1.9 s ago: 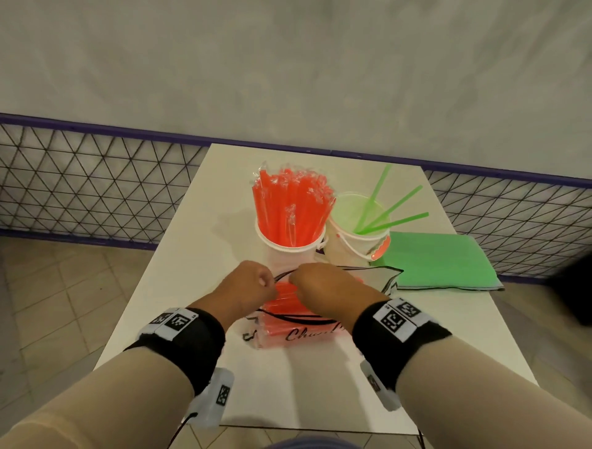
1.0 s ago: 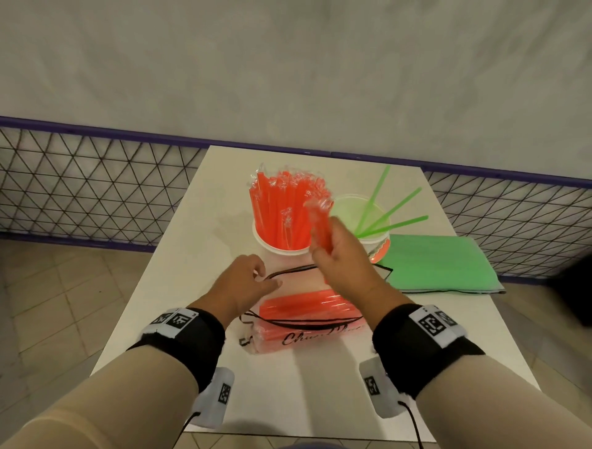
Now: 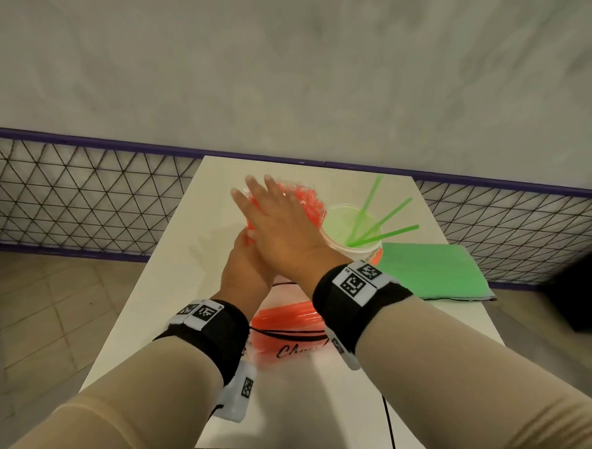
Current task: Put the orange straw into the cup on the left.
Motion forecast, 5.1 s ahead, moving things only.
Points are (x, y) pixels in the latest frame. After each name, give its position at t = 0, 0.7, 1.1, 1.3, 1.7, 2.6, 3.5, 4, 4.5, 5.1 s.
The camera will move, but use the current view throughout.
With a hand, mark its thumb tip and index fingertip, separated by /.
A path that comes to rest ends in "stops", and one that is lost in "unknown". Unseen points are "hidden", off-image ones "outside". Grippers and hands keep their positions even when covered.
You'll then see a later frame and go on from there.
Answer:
translucent zip bag with black trim: (291, 322) (291, 322) (300, 336) (296, 344) (298, 337) (294, 325) (294, 325) (292, 344) (298, 334) (294, 323)
bunch of wrapped orange straws: hidden hidden hidden hidden hidden hidden hidden hidden (282, 311) (314, 193)
left hand: (266, 252)/(258, 233) (270, 257)/(246, 264) (271, 320)/(276, 308) (262, 344)/(271, 302) (253, 331)/(272, 301) (276, 248)/(262, 224) (286, 260)/(253, 248) (251, 307)/(252, 310) (246, 310)/(244, 312) (275, 251)/(256, 226)
right hand: (253, 230)/(239, 186) (280, 230)/(272, 218) (284, 323)/(280, 310) (280, 341)/(279, 313) (296, 318)/(289, 314) (274, 185)/(283, 175) (265, 224)/(258, 180) (289, 334)/(284, 319) (299, 310)/(293, 310) (290, 172)/(300, 162)

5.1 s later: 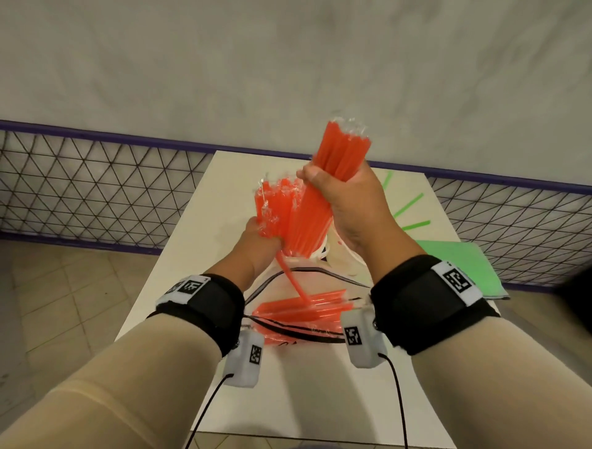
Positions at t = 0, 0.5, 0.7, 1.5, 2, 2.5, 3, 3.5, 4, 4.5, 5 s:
translucent zip bag with black trim: (307, 307) (307, 307) (307, 307) (307, 307) (307, 307) (307, 307) (307, 307) (300, 330) (306, 327) (311, 315) (306, 308)
bunch of wrapped orange straws: (326, 185) (289, 202) hidden hidden hidden hidden hidden hidden hidden hidden hidden
single wrapped orange straw: (292, 278) (292, 278) (292, 278) (292, 278) (292, 278) (292, 278) (270, 262) hidden hidden hidden hidden
bunch of wrapped orange straws: hidden hidden hidden hidden hidden hidden hidden hidden hidden (306, 309) (353, 228)
left hand: (285, 244)/(266, 219) (290, 251)/(278, 227) (290, 249)/(277, 224) (282, 239)/(275, 233) (292, 247)/(275, 238) (291, 244)/(269, 226) (292, 271)/(278, 248) (264, 337)/(275, 283) (275, 315)/(280, 296) (243, 297)/(278, 290) (279, 265)/(255, 222)
right hand: (303, 165)/(312, 155) (269, 209)/(298, 159) (253, 179)/(263, 115) (266, 217)/(262, 186) (278, 193)/(274, 170) (271, 203)/(266, 183) (285, 282)/(277, 280) (304, 325)/(294, 300) (315, 317)/(309, 317) (327, 309)/(315, 311) (330, 225)/(334, 218)

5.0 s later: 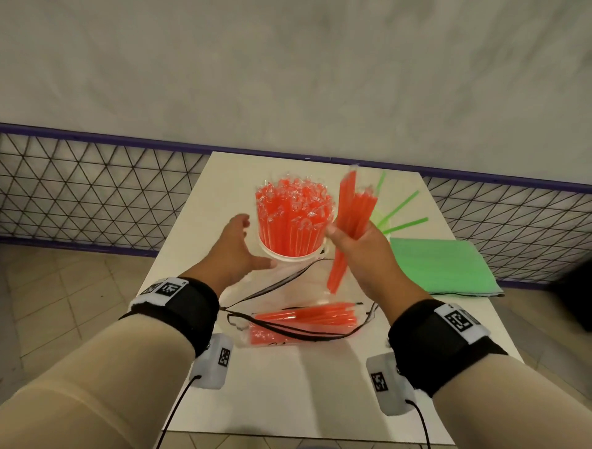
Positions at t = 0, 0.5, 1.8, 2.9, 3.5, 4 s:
translucent zip bag with black trim: (305, 305) (305, 305) (305, 305) (305, 305) (318, 293) (322, 299)
bunch of wrapped orange straws: (349, 227) (346, 164) hidden hidden hidden hidden
left hand: (276, 265)/(252, 222) (305, 256)/(289, 227) (292, 247)/(280, 225) (284, 303)/(265, 280) (266, 320)/(272, 298) (263, 317)/(275, 296)
right hand: (327, 224)/(330, 217) (328, 156)/(330, 154) (283, 164)/(301, 119) (284, 254)/(271, 268) (295, 316)/(288, 314) (299, 321)/(296, 319)

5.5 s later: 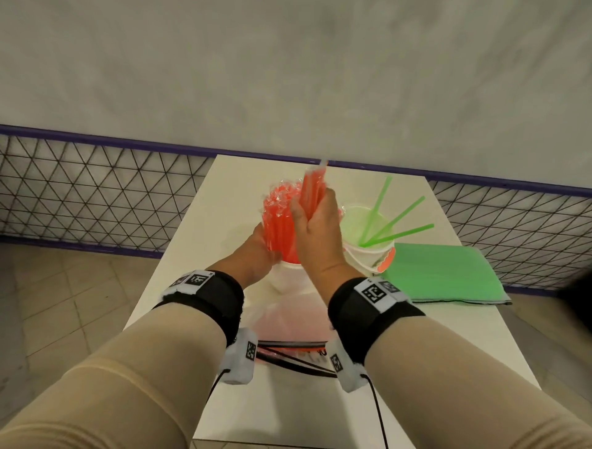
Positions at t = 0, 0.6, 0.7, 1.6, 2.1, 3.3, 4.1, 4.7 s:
translucent zip bag with black trim: (296, 331) (296, 331) (296, 331) (318, 314) (327, 311) (308, 327) stops
left hand: (285, 250)/(283, 229) (285, 256)/(278, 226) (291, 252)/(281, 227) (292, 325)/(283, 319) (271, 313)/(277, 305) (289, 245)/(279, 228) (280, 253)/(271, 234) (286, 243)/(264, 229)
right hand: (294, 198)/(308, 189) (290, 194)/(286, 163) (284, 206)/(289, 177) (307, 350)/(297, 345) (304, 328)/(296, 319) (288, 180)/(291, 176) (290, 202)/(288, 175) (288, 244)/(291, 198)

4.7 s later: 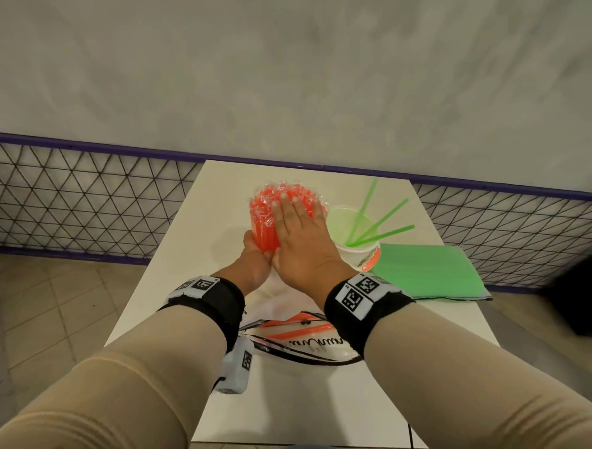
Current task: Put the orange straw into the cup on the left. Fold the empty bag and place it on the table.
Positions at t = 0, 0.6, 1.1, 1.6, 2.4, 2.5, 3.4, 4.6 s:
translucent zip bag with black trim: (296, 329) (316, 313) (316, 314) (305, 314) (298, 341) (298, 341) (298, 341) (291, 349)
bunch of wrapped orange straws: (298, 326) (298, 326) (311, 332) (305, 317) (305, 200) (295, 206) hidden hidden
left hand: (273, 245)/(251, 232) (262, 333)/(279, 331) (262, 347)/(273, 304) (260, 323)/(272, 292) (275, 248)/(245, 228) (280, 243)/(263, 231) (266, 251)/(256, 227) (254, 311)/(262, 309)
right hand: (274, 245)/(276, 201) (297, 331)/(284, 319) (293, 338)/(286, 326) (305, 316)/(284, 308) (290, 194)/(287, 188) (280, 200)/(274, 194) (282, 200)/(271, 181) (263, 311)/(262, 306)

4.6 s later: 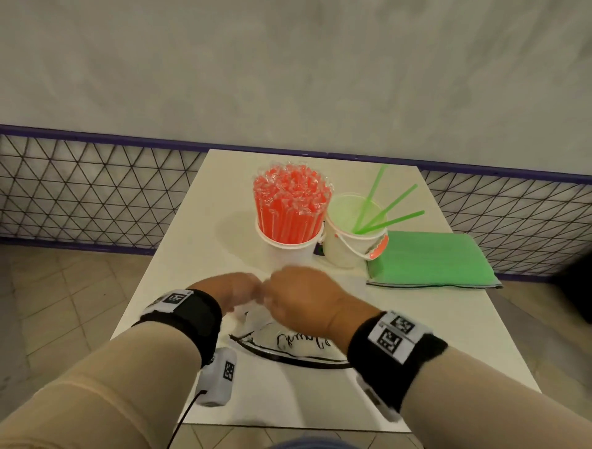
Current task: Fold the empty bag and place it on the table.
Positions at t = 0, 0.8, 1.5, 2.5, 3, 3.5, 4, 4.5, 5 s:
translucent zip bag with black trim: (296, 335) (350, 280) (295, 323) (307, 370) (302, 365) (300, 360) (316, 333) (327, 333) (326, 323)
left hand: (259, 299)/(267, 296) (283, 248)/(276, 272) (275, 312)/(272, 315) (286, 271)/(307, 305) (276, 274)/(277, 280) (276, 257)/(284, 268) (304, 302)/(296, 307) (310, 321)/(303, 322) (294, 279)/(299, 298)
right hand: (268, 299)/(267, 293) (296, 287)/(301, 283) (270, 394)/(263, 344) (298, 296)/(282, 303) (309, 287)/(289, 302) (318, 291)/(309, 286) (347, 259)/(344, 259) (373, 253)/(364, 269) (369, 253)/(365, 250)

